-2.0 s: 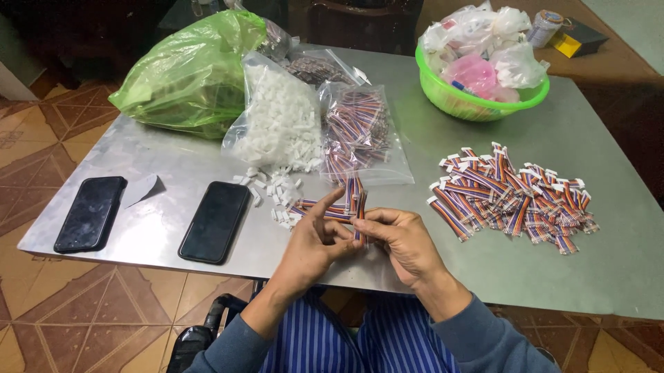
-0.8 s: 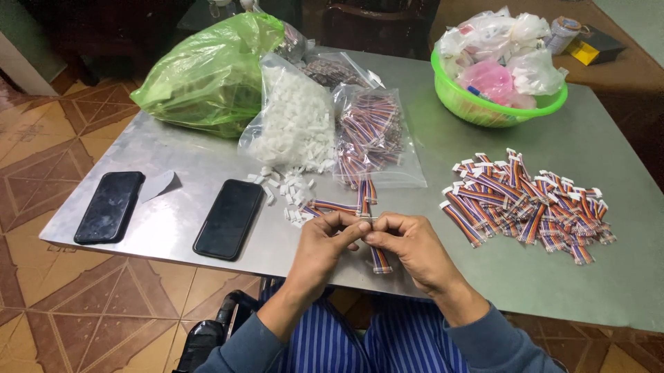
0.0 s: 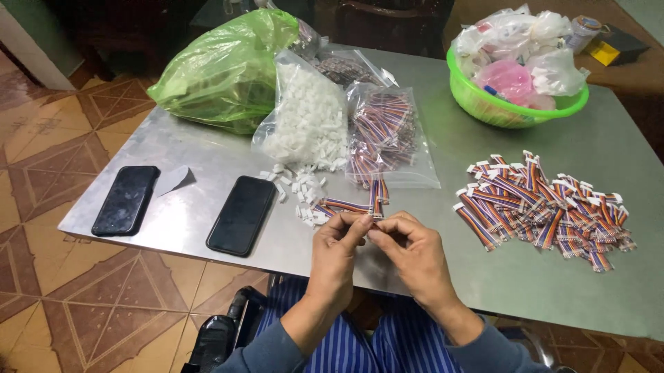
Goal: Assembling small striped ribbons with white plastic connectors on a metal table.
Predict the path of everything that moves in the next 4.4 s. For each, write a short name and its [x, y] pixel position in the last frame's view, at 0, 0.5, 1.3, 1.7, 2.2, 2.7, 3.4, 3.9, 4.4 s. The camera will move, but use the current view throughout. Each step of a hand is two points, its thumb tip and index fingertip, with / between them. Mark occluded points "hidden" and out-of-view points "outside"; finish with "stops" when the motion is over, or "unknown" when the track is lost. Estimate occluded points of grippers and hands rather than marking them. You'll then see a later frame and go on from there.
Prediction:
striped ribbon cable: [378, 228] [397, 217] [399, 220] [399, 218] [392, 220] [392, 222] [392, 224] [394, 226] [396, 231]
white plastic connector: hidden hidden hidden [361, 210] [375, 215] [378, 217] [378, 220] [379, 222] [384, 227]
left hand: [368, 218]/[367, 224] [318, 225]/[323, 214] [346, 223]/[344, 215] [368, 215]/[365, 208] [370, 214]/[376, 206] [373, 216]/[379, 208] [375, 218]/[379, 210] [377, 220]/[381, 210] [381, 224]/[385, 213]
right hand: [371, 234]/[369, 234] [391, 217]/[391, 221] [390, 223]/[390, 224] [394, 221]/[395, 226] [385, 224]/[383, 228] [387, 226]/[385, 228] [389, 229]/[387, 233] [390, 231]/[388, 236] [391, 234]/[392, 237]

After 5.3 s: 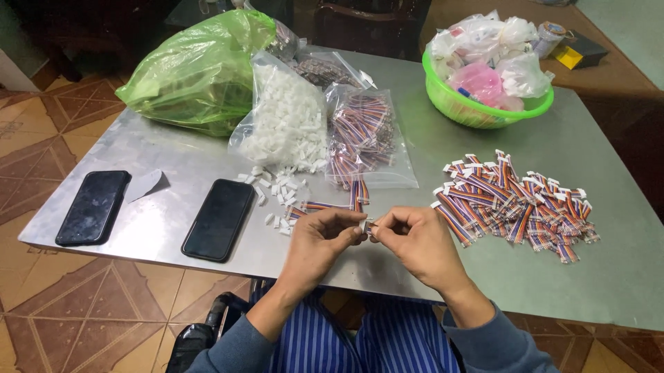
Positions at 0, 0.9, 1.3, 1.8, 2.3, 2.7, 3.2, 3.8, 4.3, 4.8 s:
right hand: [374, 234]/[375, 240] [374, 225]/[370, 234] [369, 231]/[370, 233] [368, 225]/[366, 224] [368, 227]/[370, 228] [370, 229]/[372, 229] [368, 230]/[372, 231] [367, 225]/[363, 228] stops

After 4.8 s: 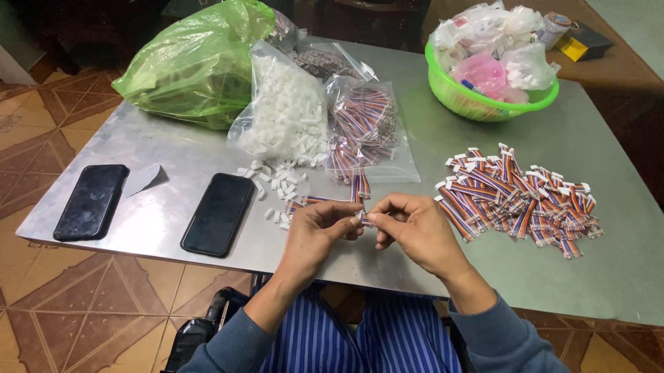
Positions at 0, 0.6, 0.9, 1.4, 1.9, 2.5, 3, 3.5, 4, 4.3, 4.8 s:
white plastic connector: [360, 216] [360, 216] [359, 216] [359, 215] [356, 213] [354, 213] [355, 215] [359, 211] [354, 209] [356, 207] [368, 198]
left hand: [362, 220]/[362, 206] [357, 219]/[360, 203] [358, 219]/[360, 206] [356, 218]/[359, 205] [355, 218]/[358, 205] [351, 215]/[354, 204] [350, 207]/[355, 215] [357, 207]/[360, 222] [351, 204]/[357, 222] [353, 204]/[359, 218] [352, 206]/[355, 223]
right hand: [372, 220]/[367, 222] [369, 223]/[367, 228] [363, 227]/[368, 228] [366, 225]/[365, 228] [361, 223]/[359, 226] [360, 222]/[360, 219] [359, 218]/[356, 222] [364, 215]/[358, 222] [354, 223]/[354, 225] stops

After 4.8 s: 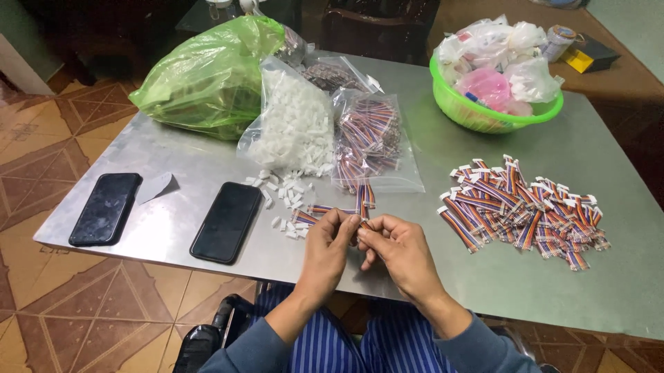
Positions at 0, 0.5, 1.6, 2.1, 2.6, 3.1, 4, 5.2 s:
striped ribbon cable: [368, 226] [401, 221] [396, 228] [419, 223] [451, 216] stops
white plastic connector: [372, 207] [383, 199] [378, 204] [405, 201] [431, 199] stops
striped ribbon cable: [327, 209] [327, 209] hidden [363, 212] [379, 206] [380, 211] [373, 255] [378, 228]
left hand: [357, 215]/[359, 232] [339, 205]/[345, 204] [325, 210]/[335, 200] [361, 229]/[347, 207] [372, 229]/[370, 236] [376, 235]/[373, 235] [369, 228]/[364, 225] [307, 228]/[303, 221]
right hand: [358, 230]/[355, 234] [390, 211]/[387, 220] [377, 223]/[380, 224] [382, 209]/[386, 214] [373, 217]/[366, 221] [369, 229]/[373, 229] [356, 249]/[364, 252] [370, 230]/[370, 232]

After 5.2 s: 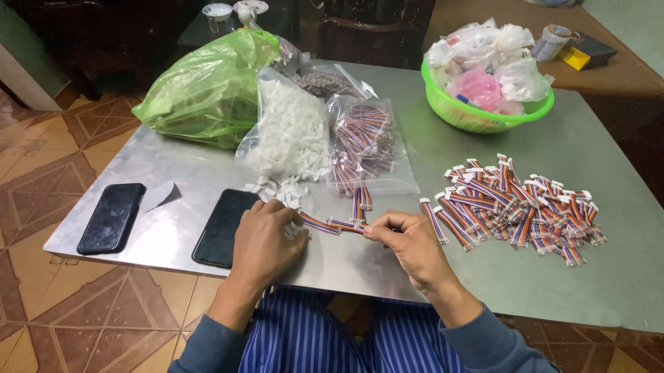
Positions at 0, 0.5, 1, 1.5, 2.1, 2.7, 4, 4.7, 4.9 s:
white plastic connector: hidden hidden hidden [349, 217] [357, 221] [358, 223] [363, 230] stops
left hand: [304, 233]/[300, 226] [310, 237]/[315, 225] [320, 226]/[323, 221] [347, 217]/[347, 212] [353, 219]/[357, 210] [354, 220]/[358, 211] [362, 232]/[366, 216] stops
right hand: [364, 232]/[364, 234] [364, 233]/[366, 234] [363, 231]/[363, 234] [366, 229]/[366, 234] [365, 231]/[363, 236] [367, 231]/[365, 237] [373, 238]/[373, 242] stops

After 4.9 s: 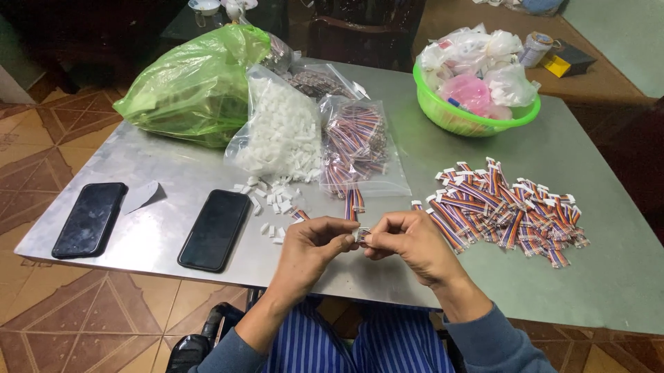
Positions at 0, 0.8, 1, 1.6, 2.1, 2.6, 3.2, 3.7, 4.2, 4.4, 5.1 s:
white plastic connector: [356, 235] [350, 228] [352, 228] [353, 232] [354, 234] [353, 230] [349, 226] [320, 229] [293, 231] stops
left hand: [356, 238]/[359, 223] [350, 232]/[352, 217] [349, 231]/[351, 217] [352, 235]/[354, 221] [356, 239]/[358, 223] [355, 235]/[355, 219] [352, 230]/[352, 217] [333, 229]/[340, 219] [379, 252]/[370, 245] [370, 244]/[370, 255] [370, 257]/[369, 267]
right hand: [365, 244]/[370, 246] [358, 237]/[362, 243] [359, 235]/[361, 241] [362, 240]/[366, 247] [366, 238]/[367, 246] [363, 238]/[360, 236] [361, 235]/[355, 236] [366, 230]/[364, 229] [364, 220]/[365, 218] [360, 225]/[357, 220] [360, 232]/[362, 237]

